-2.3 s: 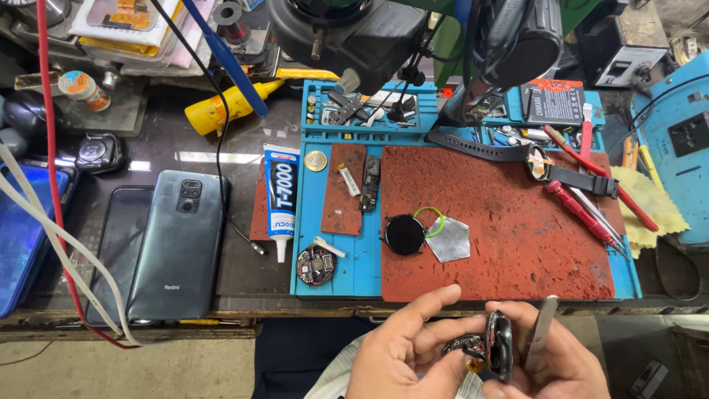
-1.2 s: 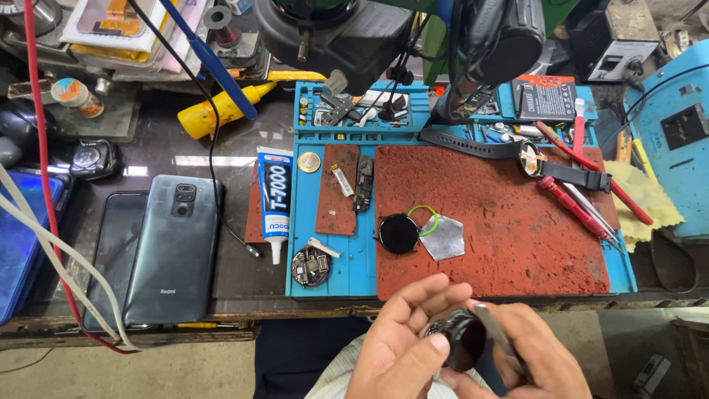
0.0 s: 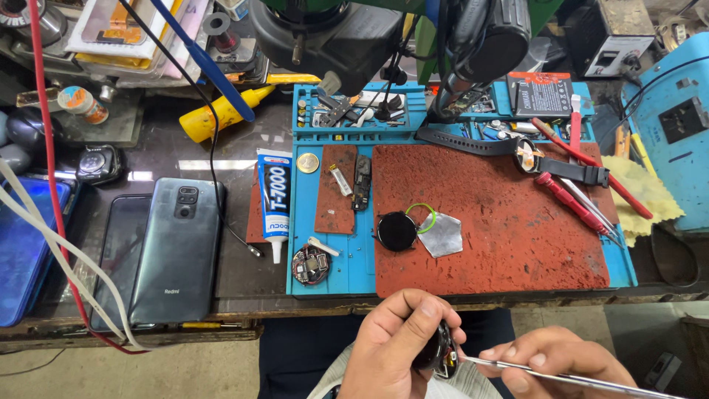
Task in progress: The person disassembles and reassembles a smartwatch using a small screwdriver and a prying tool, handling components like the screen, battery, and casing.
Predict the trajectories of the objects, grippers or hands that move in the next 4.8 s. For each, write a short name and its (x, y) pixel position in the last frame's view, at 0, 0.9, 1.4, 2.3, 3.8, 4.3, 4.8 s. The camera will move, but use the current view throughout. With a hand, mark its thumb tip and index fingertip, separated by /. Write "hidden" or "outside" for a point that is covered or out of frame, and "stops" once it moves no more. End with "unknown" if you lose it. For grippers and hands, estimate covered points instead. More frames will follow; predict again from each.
metal tweezers: (576, 380) (546, 380) (546, 380) (544, 384) (545, 385) (601, 368) (497, 297)
black smartwatch casing: (435, 349) (431, 348) (421, 344) (422, 347) (422, 348) (447, 319) (465, 249)
left hand: (429, 300)/(437, 310) (425, 301)/(436, 316) (380, 289)/(428, 313) (382, 290)/(432, 318) (385, 291)/(432, 320) (424, 266)/(449, 254) (492, 243)/(455, 197)
right hand: (513, 366)/(533, 355) (498, 369)/(520, 363) (493, 365)/(510, 359) (493, 362)/(513, 362) (489, 362)/(510, 361) (525, 335)/(519, 315) (464, 304)/(479, 249)

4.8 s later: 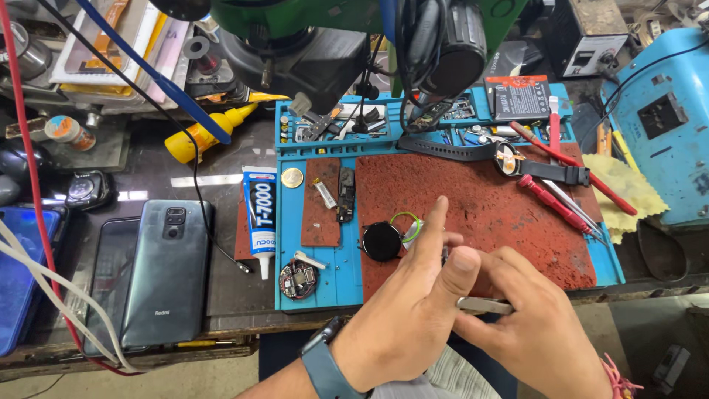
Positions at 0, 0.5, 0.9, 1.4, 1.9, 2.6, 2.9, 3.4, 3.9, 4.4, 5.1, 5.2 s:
metal tweezers: (483, 305) (475, 285) (476, 288) (514, 283) (507, 303) (522, 299) (533, 277) (527, 307) (519, 315) (479, 306) (436, 323) (436, 323)
black smartwatch casing: (446, 259) (443, 270) (447, 281) (451, 295) (451, 300) (450, 301) stops
round circuit board with battery: hidden (455, 254) (455, 257) (455, 260) (455, 264) (449, 268) (450, 269) (449, 272) (447, 271) (456, 269) hidden hidden
left hand: (461, 256)/(434, 208) (452, 305)/(429, 220) (437, 305)/(442, 240) (440, 315)/(451, 262) (438, 311)/(450, 268) (438, 312)/(449, 270) (433, 313)/(446, 273) (434, 308)/(446, 273) (434, 315)/(442, 274) (434, 319)/(448, 273) (438, 315)/(444, 268) (438, 314)/(444, 269)
right hand: (451, 313)/(463, 257) (448, 297)/(465, 245) (449, 308)/(467, 262) (479, 315)/(484, 283) (469, 335)/(459, 290) (472, 338)/(459, 288) (500, 327)/(461, 295) (482, 342)/(465, 293) (475, 349)/(460, 290) (474, 297)/(476, 274) (471, 303)/(468, 280) (469, 302)/(468, 281)

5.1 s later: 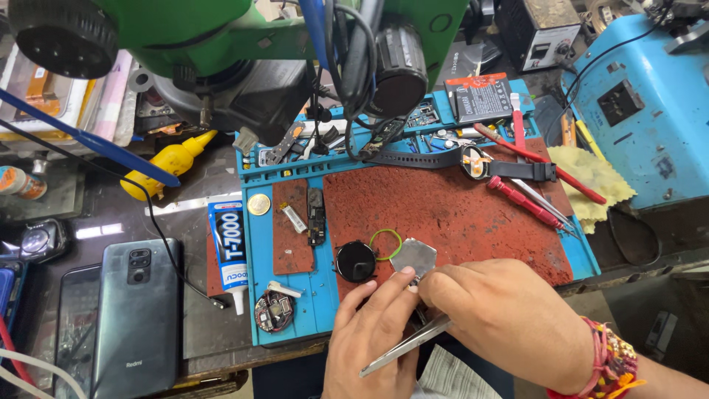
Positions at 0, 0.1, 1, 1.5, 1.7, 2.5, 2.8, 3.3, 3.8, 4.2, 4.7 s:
metal tweezers: (408, 345) (408, 344) (475, 333) (488, 366) (473, 375) (481, 332) (514, 309) (480, 229) (484, 236) stops
black smartwatch casing: (419, 318) (419, 318) (402, 316) (373, 329) (389, 336) (421, 341) (428, 332) (410, 311) (399, 321) (390, 317) (383, 312)
left hand: (414, 331)/(412, 285) (414, 330)/(412, 286) (420, 331)/(394, 274) (402, 345)/(363, 300) (412, 351)/(386, 311) (411, 362)/(416, 314) (438, 374)/(418, 295) (425, 356)/(388, 264) (399, 363)/(399, 280) (367, 331)/(403, 292) (364, 319)/(399, 288)
right hand: (444, 316)/(437, 295) (442, 316)/(438, 296) (466, 293)/(467, 271) (448, 336)/(452, 314) (426, 368)/(430, 311) (433, 380)/(430, 311) (466, 349)/(453, 300) (494, 257)/(507, 229) (424, 351)/(409, 307) (410, 346)/(410, 309) (407, 335)/(410, 314)

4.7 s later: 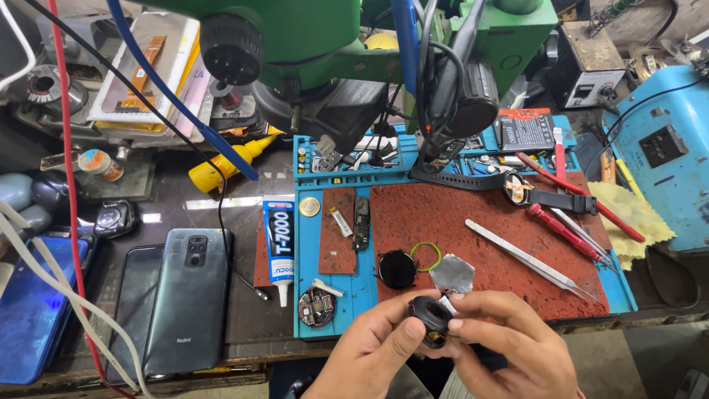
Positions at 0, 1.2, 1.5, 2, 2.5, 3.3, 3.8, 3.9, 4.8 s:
black smartwatch casing: (430, 318) (441, 328) (439, 323) (438, 322) (444, 332) (459, 344) (461, 335) (459, 338) (465, 360)
left hand: (415, 321)/(443, 299) (450, 368)/(450, 302) (450, 354)/(443, 301) (448, 355)/(443, 299) (451, 354)/(451, 306) (459, 360)/(455, 302) (470, 364)/(446, 287) (471, 370)/(453, 295) (470, 388)/(463, 329)
right hand: (450, 344)/(458, 323) (455, 352)/(464, 339) (454, 345)/(468, 325) (461, 341)/(471, 325) (459, 332)/(465, 306) (471, 346)/(494, 335) (477, 347)/(478, 315) (480, 346)/(478, 312) (477, 384)/(468, 336)

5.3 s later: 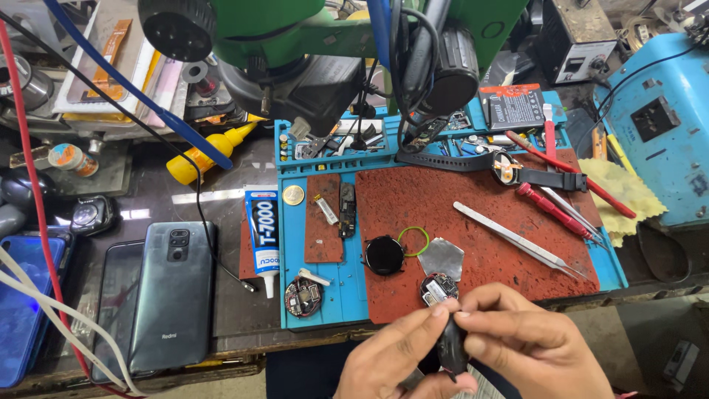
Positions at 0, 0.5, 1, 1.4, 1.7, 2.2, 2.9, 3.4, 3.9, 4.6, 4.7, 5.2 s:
black smartwatch casing: (451, 346) (497, 310) (547, 226) stops
round black watch screen: (383, 255) (383, 255) (383, 255) (392, 261) (427, 292) (447, 329) (454, 335) (452, 351) (453, 362) (453, 368) (456, 370) (471, 380)
left hand: (465, 386)/(444, 312) (449, 349)/(434, 311) (401, 290)/(381, 239) (401, 279)/(384, 229) (400, 293)/(414, 254) (416, 320)/(444, 297) (439, 345)/(459, 312) (452, 357)/(461, 328) (456, 369)/(466, 344) (456, 375)/(455, 342) (458, 375)/(456, 342) (474, 382)/(485, 369)
right hand: (473, 348)/(456, 321) (521, 325)/(519, 294) (560, 231)/(573, 216) (570, 222)/(587, 209) (537, 294)/(553, 277) (469, 348)/(479, 323) (466, 339)/(472, 327) (471, 340)/(480, 333) (480, 342)/(485, 339) (482, 354)/(495, 352) (482, 357)/(502, 361) (506, 348)/(538, 328)

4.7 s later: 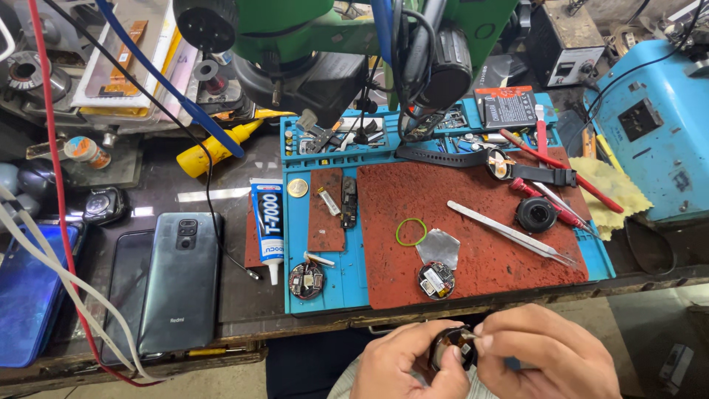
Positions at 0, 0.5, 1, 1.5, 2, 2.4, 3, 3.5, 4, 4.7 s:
round black watch screen: (453, 349) (467, 361) (466, 360) (459, 354) (466, 356) (464, 356) (445, 342) (452, 348) (470, 357) (501, 364)
left hand: (455, 356)/(454, 326) (471, 362)/(481, 352) (470, 360)/(478, 351) (457, 358)/(461, 329) (458, 364)/(463, 322) (462, 362)/(465, 324) (447, 347)/(446, 319) (456, 356)/(455, 321) (461, 361)/(458, 316) (457, 352)/(460, 309)
right hand: (478, 336)/(497, 337) (501, 331)/(531, 312) (499, 334)/(530, 321) (499, 350)/(498, 334) (487, 353)/(495, 335) (482, 350)/(497, 346) (480, 389)/(500, 373) (515, 326)/(524, 324) (499, 361)/(485, 330) (547, 382)/(495, 318)

